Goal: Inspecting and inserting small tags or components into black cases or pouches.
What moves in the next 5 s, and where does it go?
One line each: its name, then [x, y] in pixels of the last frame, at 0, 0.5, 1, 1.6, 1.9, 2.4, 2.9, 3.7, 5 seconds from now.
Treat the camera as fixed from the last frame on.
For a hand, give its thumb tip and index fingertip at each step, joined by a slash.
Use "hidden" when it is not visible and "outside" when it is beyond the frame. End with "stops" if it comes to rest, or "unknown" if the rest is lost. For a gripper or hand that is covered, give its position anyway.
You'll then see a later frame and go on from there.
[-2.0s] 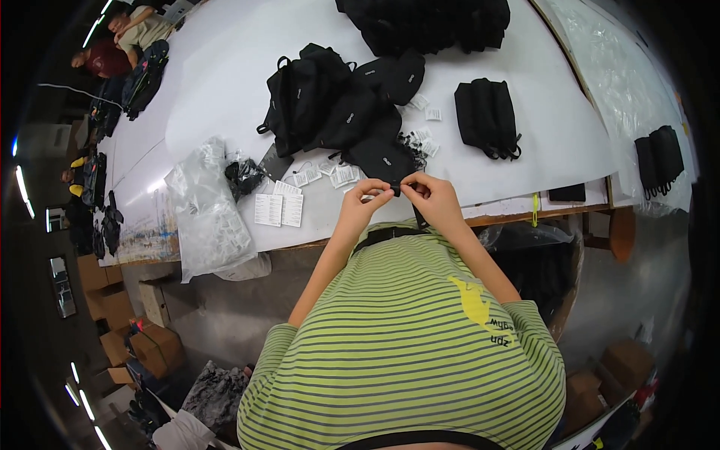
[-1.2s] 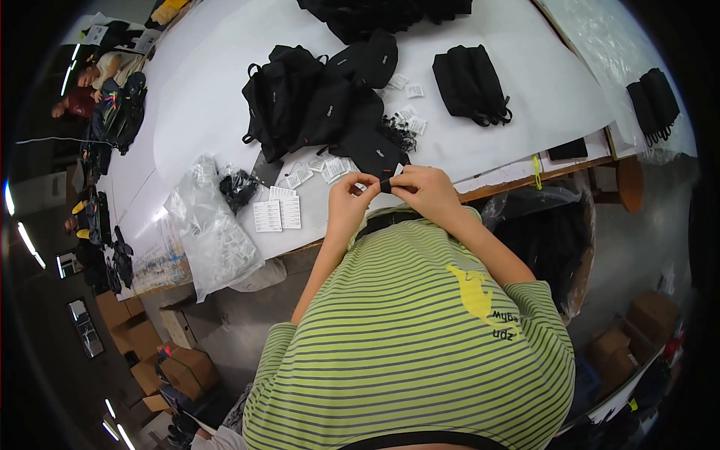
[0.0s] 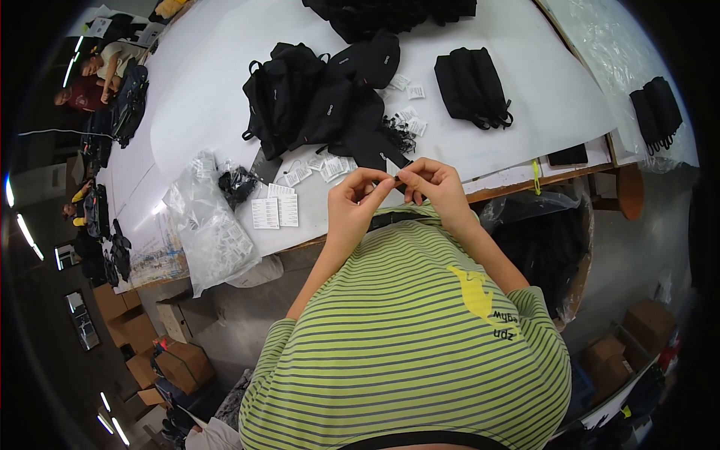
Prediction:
black zippered pouch: [369, 148] [367, 149] [371, 159] [404, 169] [404, 177] [402, 189] [400, 194] [357, 187] [389, 191]
black and white hang tag: [403, 189] [406, 192] [427, 197] [442, 202] [450, 205] hidden hidden [464, 158] [457, 107]
left hand: [389, 184]/[387, 180] [391, 182]/[388, 181] [416, 216]/[412, 211] [390, 184]/[386, 170] [398, 195]/[398, 182] [394, 208]/[396, 194] [389, 208]/[387, 198] [345, 207]/[337, 197] [380, 211]/[370, 194]
right hand: [402, 175]/[400, 177] [402, 176]/[401, 180] [392, 166]/[399, 169] [417, 162]/[417, 155] [418, 168]/[419, 162] [410, 172]/[412, 167] [409, 176]/[406, 175] [461, 169]/[455, 155] [465, 96]/[461, 110]

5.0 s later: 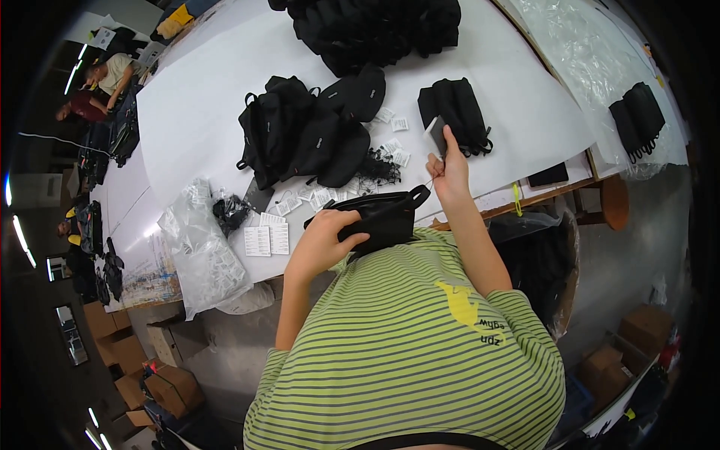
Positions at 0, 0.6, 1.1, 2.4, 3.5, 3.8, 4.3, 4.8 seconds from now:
black zippered pouch: [374, 219] [397, 224] [390, 206] [345, 183] [343, 182] [343, 186] [356, 200] [345, 185]
left hand: [365, 238]/[355, 222] [385, 232]/[383, 219] [326, 203]/[314, 193] [323, 173]/[315, 161] [319, 151]/[335, 150] [317, 156]/[331, 155] [333, 159]/[341, 155] [314, 161]/[327, 158]
right hand: [445, 126]/[441, 140] [388, 216]/[401, 210] [408, 216]/[411, 203] [396, 172]/[393, 173] [381, 218]/[382, 209] [379, 229]/[381, 221] [373, 198]/[374, 193] [379, 218]/[376, 197]

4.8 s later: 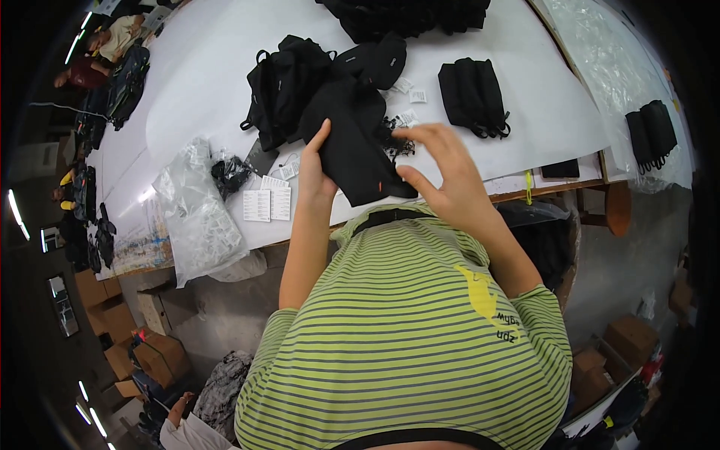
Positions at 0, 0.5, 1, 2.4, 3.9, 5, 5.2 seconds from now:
black zippered pouch: [358, 152] [390, 148] [398, 180] [504, 91] stops
black and white hang tag: [280, 202] [280, 202] [280, 202] [278, 200] [358, 231] [358, 198] [368, 213]
thin black tag string: hidden hidden hidden hidden [461, 153] [374, 173] [373, 181]
left hand: [329, 123]/[343, 121] [333, 150]/[319, 133] [352, 174]/[351, 167] [302, 184]/[285, 177] [359, 228]/[357, 216] [363, 192]/[364, 175] [361, 189]/[366, 181]
right hand: [400, 188]/[398, 165] [415, 163]/[416, 123] [440, 168]/[443, 151] [412, 159]/[421, 152] [427, 157]/[432, 153] [374, 183]/[380, 179] [374, 184]/[375, 187]

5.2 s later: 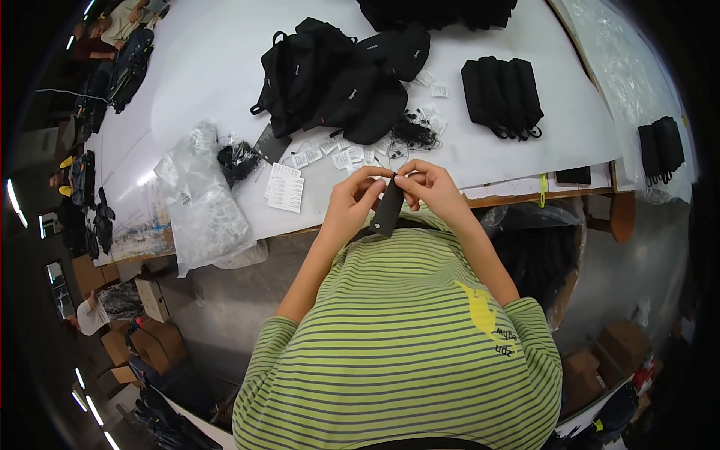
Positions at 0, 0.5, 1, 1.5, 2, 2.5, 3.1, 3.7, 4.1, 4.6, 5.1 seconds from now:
black zippered pouch: [344, 100] [340, 100] [375, 134] [377, 134] [380, 135] [383, 141] [382, 144] [381, 148] [374, 143] [391, 164] [383, 167]
black and white hang tag: [388, 208] [382, 190] [417, 193] [417, 196] [410, 206] [417, 191] [417, 195] [428, 203] [434, 208] [454, 202] [440, 202]
thin black tag string: [396, 175] [405, 166] [403, 173] [403, 175] [403, 176] [414, 177] [413, 180] [406, 183] hidden hidden hidden
left hand: [384, 184]/[388, 175] [329, 134]/[323, 127] [392, 176]/[387, 174] [384, 178]/[383, 174] [387, 173]/[389, 172] [407, 184]/[406, 186] [409, 189]/[407, 190] [411, 195]/[409, 198] [435, 223]/[431, 217] [388, 188]/[389, 175] [380, 191]/[384, 179]
right hand: [397, 179]/[397, 181] [404, 171]/[403, 176] [409, 178]/[411, 176] [405, 184]/[403, 175] [412, 183]/[414, 177] [425, 171]/[419, 165] [420, 175]/[418, 167] [414, 178]/[414, 171] [390, 183]/[391, 164] [419, 158]/[423, 156] [413, 176]/[419, 172]

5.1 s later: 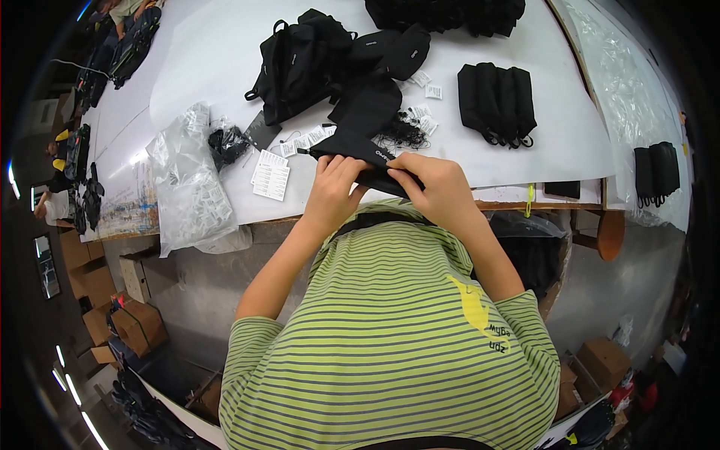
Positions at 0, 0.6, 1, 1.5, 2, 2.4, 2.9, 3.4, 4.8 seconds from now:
black zippered pouch: [366, 161] [369, 166] [369, 164] [376, 171] [364, 173] [346, 188] [377, 222] [388, 200] [379, 163]
black and white hang tag: [421, 201] [403, 200] [412, 196] [424, 191] [434, 186] [481, 136] [454, 122] hidden hidden
thin black tag string: hidden hidden hidden hidden [408, 160] [421, 153] hidden hidden hidden
left hand: [363, 185]/[367, 173] [367, 188]/[367, 178] [365, 188]/[366, 177] [372, 207]/[375, 193] [353, 189]/[342, 179] [336, 197]/[326, 189] [369, 236]/[358, 226] [382, 208]/[378, 192] [362, 155]/[341, 137]
right hand: [395, 172]/[402, 169] [395, 174]/[400, 170] [396, 174]/[400, 170] [406, 151]/[403, 142] [415, 211]/[411, 178] [480, 148]/[480, 147] [461, 115]/[455, 131] [392, 185]/[403, 179] [402, 178]/[401, 166]

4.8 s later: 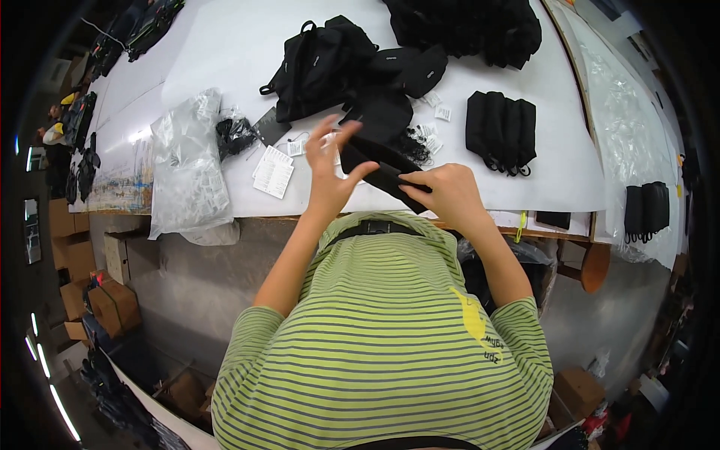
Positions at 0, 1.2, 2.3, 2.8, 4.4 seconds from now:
black zippered pouch: [387, 172] [388, 169] [390, 167] [388, 187] [535, 138]
left hand: [372, 163]/[354, 142] [393, 148]/[391, 137] [350, 160]/[339, 123] [351, 174]/[349, 155] [283, 187]/[267, 175]
right hand: [407, 189]/[407, 178] [425, 149]/[428, 145] [439, 176]/[438, 151] [437, 199]/[439, 181] [530, 152]/[536, 141]

